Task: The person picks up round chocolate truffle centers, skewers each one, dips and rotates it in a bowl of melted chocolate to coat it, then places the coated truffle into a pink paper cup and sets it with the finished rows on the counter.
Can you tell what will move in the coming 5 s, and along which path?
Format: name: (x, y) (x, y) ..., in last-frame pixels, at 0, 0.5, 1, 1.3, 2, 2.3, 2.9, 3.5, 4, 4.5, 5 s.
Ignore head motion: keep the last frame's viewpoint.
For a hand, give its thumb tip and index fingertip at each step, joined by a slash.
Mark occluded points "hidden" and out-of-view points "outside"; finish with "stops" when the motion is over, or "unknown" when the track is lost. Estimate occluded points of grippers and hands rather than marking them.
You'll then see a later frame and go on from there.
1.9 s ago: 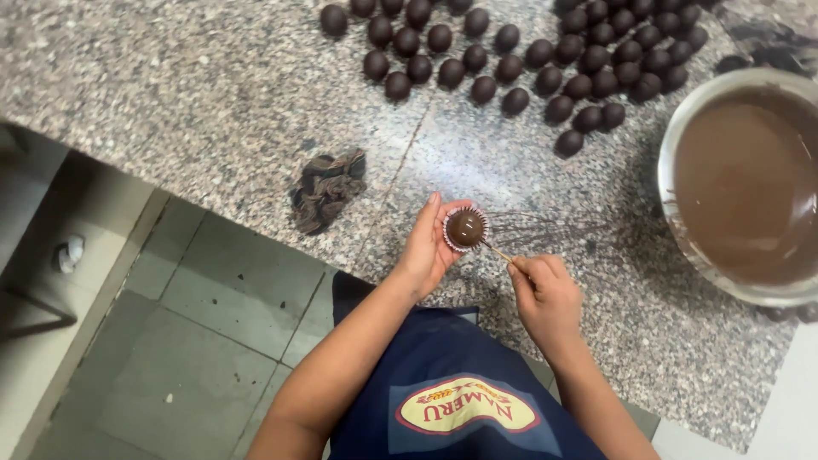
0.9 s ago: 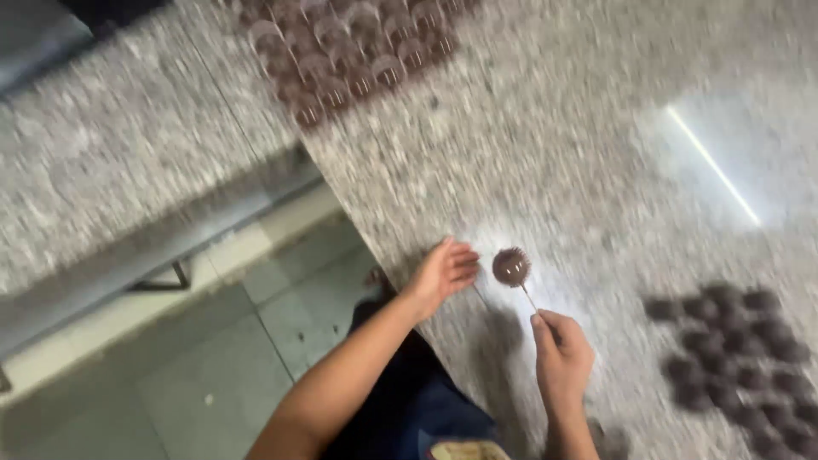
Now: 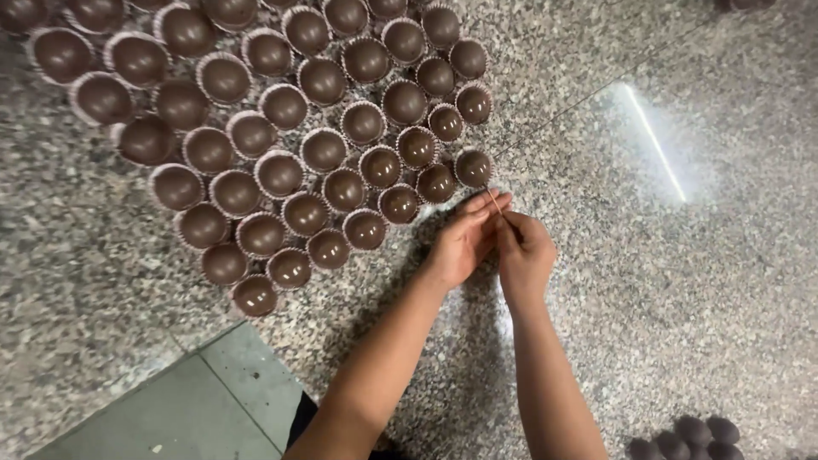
wooden skewer: (495, 202) (463, 182) (462, 183) (464, 186) (483, 197) (532, 277) outside outside outside outside outside
round chocolate truffle: (473, 167) (440, 152) (441, 153) (442, 153) (464, 144) (464, 144) (464, 144) (464, 144) (464, 144) hidden hidden
pink paper cup: (473, 170) (440, 153) (441, 154) (442, 154) (456, 148) (456, 148) (456, 148) hidden hidden hidden hidden
left hand: (479, 211)/(497, 191) (452, 190)/(464, 160) (447, 187)/(464, 161) (446, 185)/(465, 162) (458, 190)/(476, 161) (490, 215)/(503, 175) (527, 384)/(547, 350) outside outside outside outside
right hand: (502, 222)/(506, 216) (471, 200)/(474, 193) (473, 204)/(478, 198) (475, 207)/(480, 202) (499, 228)/(507, 228) (540, 314)/(546, 311) outside outside outside outside outside

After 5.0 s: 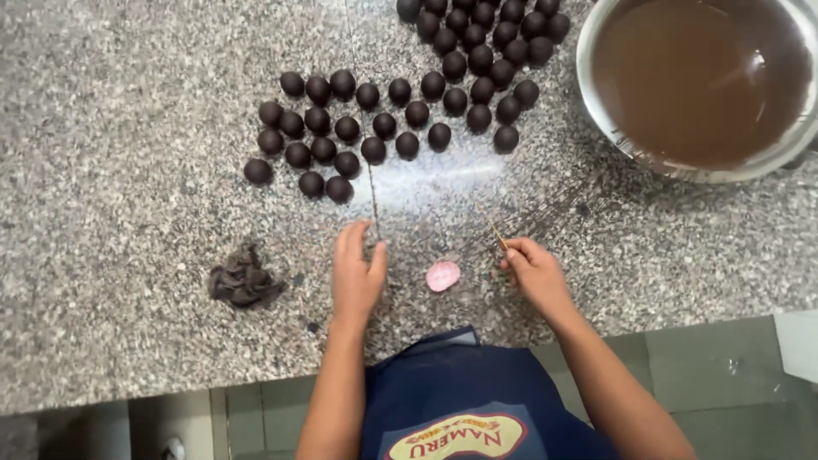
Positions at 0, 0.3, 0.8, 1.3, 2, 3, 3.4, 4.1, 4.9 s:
wooden skewer: (498, 238) (481, 213) (465, 192) (462, 187) (581, 193) (704, 100) (704, 99) (706, 107) (729, 93)
round chocolate truffle: (438, 135) (438, 135) (456, 154) (455, 159) (568, 160) (687, 85) (687, 86) (691, 85) (704, 65)
stack of pink paper cups: (442, 275) (442, 275) (442, 275) (442, 275) (455, 279) (422, 274) (424, 272) (424, 272) (437, 269)
left hand: (379, 247)/(365, 226) (430, 208)/(422, 188) (446, 163)/(462, 132) (449, 169)/(460, 140) (442, 276)/(432, 261) (408, 276)/(403, 269) (407, 276)/(394, 267) (403, 278)/(399, 274) (406, 276)/(400, 267)
right hand: (507, 255)/(500, 251) (494, 229)/(485, 229) (477, 213)/(468, 214) (468, 201)/(461, 201) (590, 213)/(584, 206) (723, 111)/(720, 108) (722, 109)/(717, 105) (726, 117)/(715, 113) (739, 106)/(743, 100)

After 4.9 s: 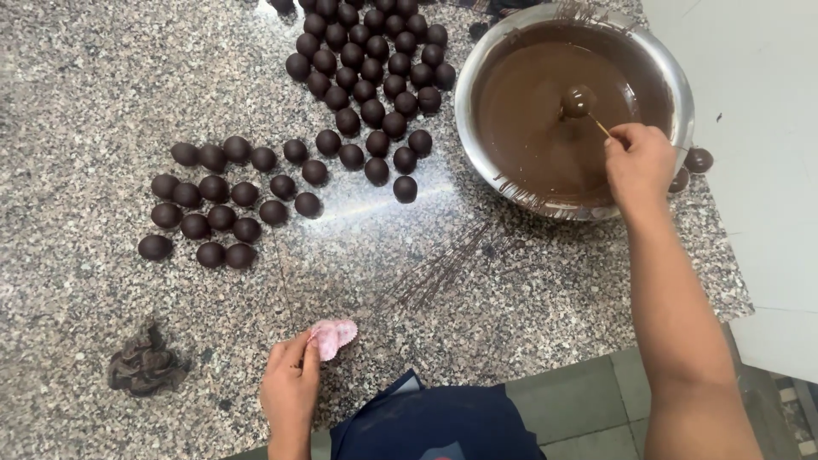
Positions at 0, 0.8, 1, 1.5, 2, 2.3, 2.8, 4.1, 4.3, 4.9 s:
wooden skewer: (601, 126) (584, 132) (586, 130) (593, 132) (592, 133) (584, 134) (585, 136) (577, 139) (582, 142) (585, 142)
round chocolate truffle: (578, 101) (561, 107) (564, 103) (572, 102) (569, 103) (562, 108) (563, 106) (555, 116) (560, 117) (567, 110)
pink paper cup: (323, 341) (319, 346) (320, 346) (312, 347) (324, 349) (330, 352) (337, 356) (349, 362) (342, 360) (339, 363)
left hand: (311, 342)/(307, 331) (308, 348)/(300, 343) (309, 347)/(303, 350) (307, 342)/(308, 330) (315, 343)/(323, 326) (322, 346)/(329, 325) (333, 348)/(338, 331) (349, 357)/(352, 343) (343, 354)/(349, 339) (338, 349)/(347, 340)
right hand: (611, 139)/(614, 133) (594, 147)/(596, 143) (596, 144)/(599, 142) (600, 143)/(602, 141) (599, 145)/(600, 145) (596, 144)/(597, 145) (594, 146)/(596, 146) (589, 150)/(590, 151) stops

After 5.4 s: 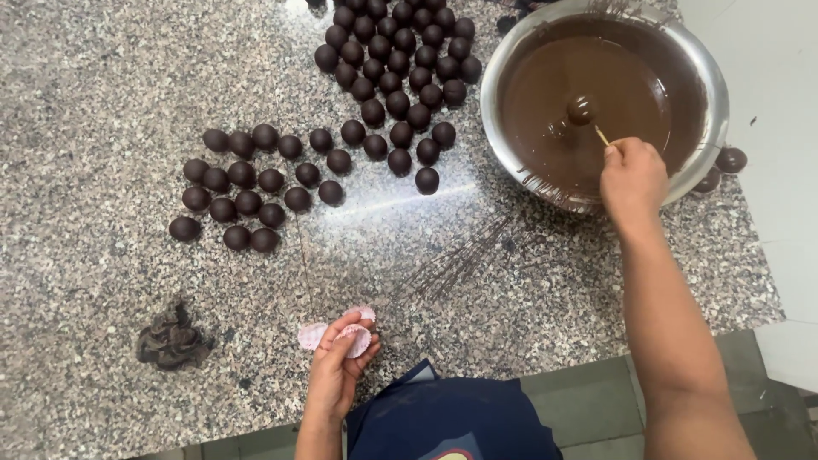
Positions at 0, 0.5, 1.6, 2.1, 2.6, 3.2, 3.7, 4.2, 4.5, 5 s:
wooden skewer: (602, 135) (603, 139) (548, 202) (416, 296) (393, 304) (286, 347) (139, 366) (55, 321) outside outside
round chocolate truffle: (582, 109) (579, 110) (530, 167) (399, 273) (381, 275) (304, 310) (195, 308) (128, 277) (59, 231) (57, 241)
pink paper cup: (354, 340) (355, 336) (383, 291) (388, 285) (379, 281) (303, 315) (196, 310) (128, 280) (59, 234) (56, 243)
left hand: (349, 334)/(357, 317) (348, 329)/(360, 313) (354, 291)/(370, 280) (337, 281)/(376, 271) (311, 295)/(348, 278) (200, 366)/(238, 339) (81, 443)/(110, 411) (50, 383)/(73, 364) outside outside
right hand: (611, 147)/(613, 149) (614, 151)/(616, 152) (557, 217)/(551, 216) (435, 304)/(430, 306) (405, 310)/(405, 313) (298, 352)/(304, 345) (154, 368)/(158, 370) (61, 319)/(68, 321) outside outside

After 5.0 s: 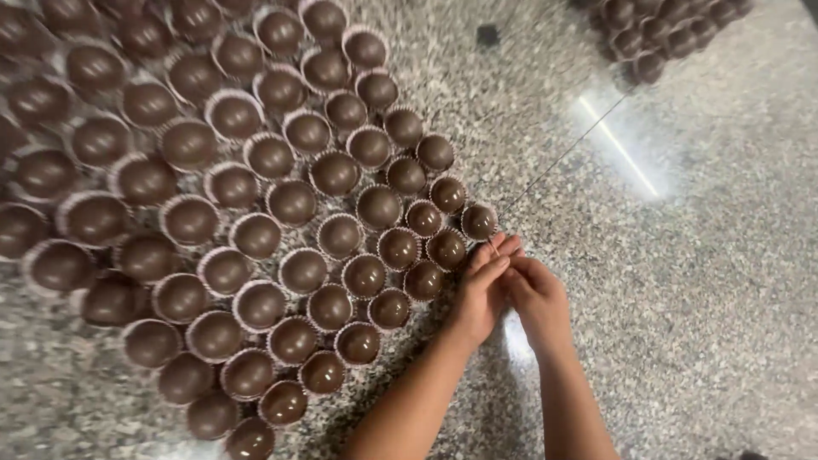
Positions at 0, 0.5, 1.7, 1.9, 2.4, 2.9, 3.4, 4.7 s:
wooden skewer: (496, 249) (486, 249) hidden hidden outside outside outside outside
round chocolate truffle: (478, 221) (471, 234) (450, 216) (450, 216) hidden hidden hidden hidden
pink paper cup: (478, 224) (471, 236) (450, 217) (450, 217) hidden hidden hidden hidden
left hand: (498, 257)/(503, 232) (475, 247)/(480, 221) (549, 320)/(560, 285) (563, 341)/(575, 312) (550, 386)/(564, 358) outside outside outside
right hand: (510, 271)/(505, 264) (501, 269)/(506, 263) outside outside outside outside outside outside

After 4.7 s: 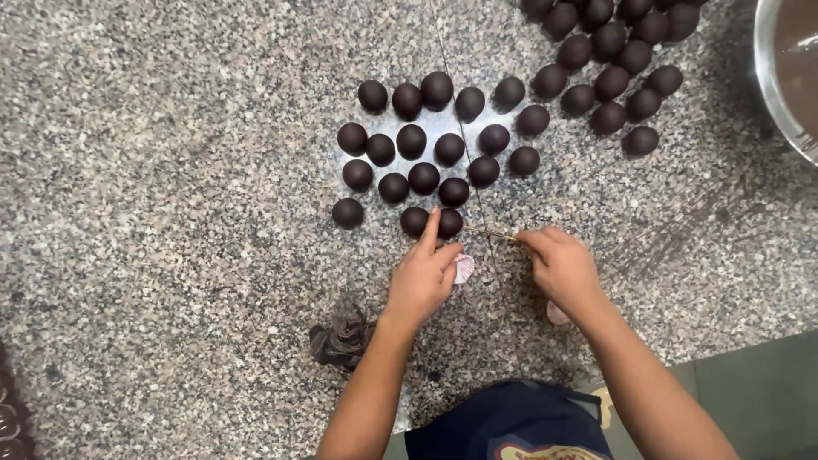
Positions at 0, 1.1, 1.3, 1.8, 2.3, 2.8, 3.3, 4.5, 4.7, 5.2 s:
wooden skewer: (496, 234) (653, 228) outside outside outside outside outside outside outside outside
round chocolate truffle: (449, 222) (628, 192) outside outside outside outside outside outside outside outside
pink paper cup: (463, 268) (470, 305) (481, 311) (579, 346) (615, 332) (590, 312) (588, 312) (630, 308) (635, 303) (636, 302)
left hand: (453, 263)/(461, 248) (457, 294)/(462, 276) (467, 301)/(468, 283) (562, 334)/(552, 319) (595, 318)/(585, 301) (572, 305)/(564, 289) (571, 301)/(563, 285) (625, 298)/(616, 280) (632, 293)/(622, 273) (630, 290)/(622, 271)
right hand: (532, 249)/(518, 234) (672, 252)/(660, 241) outside outside outside outside outside outside outside outside

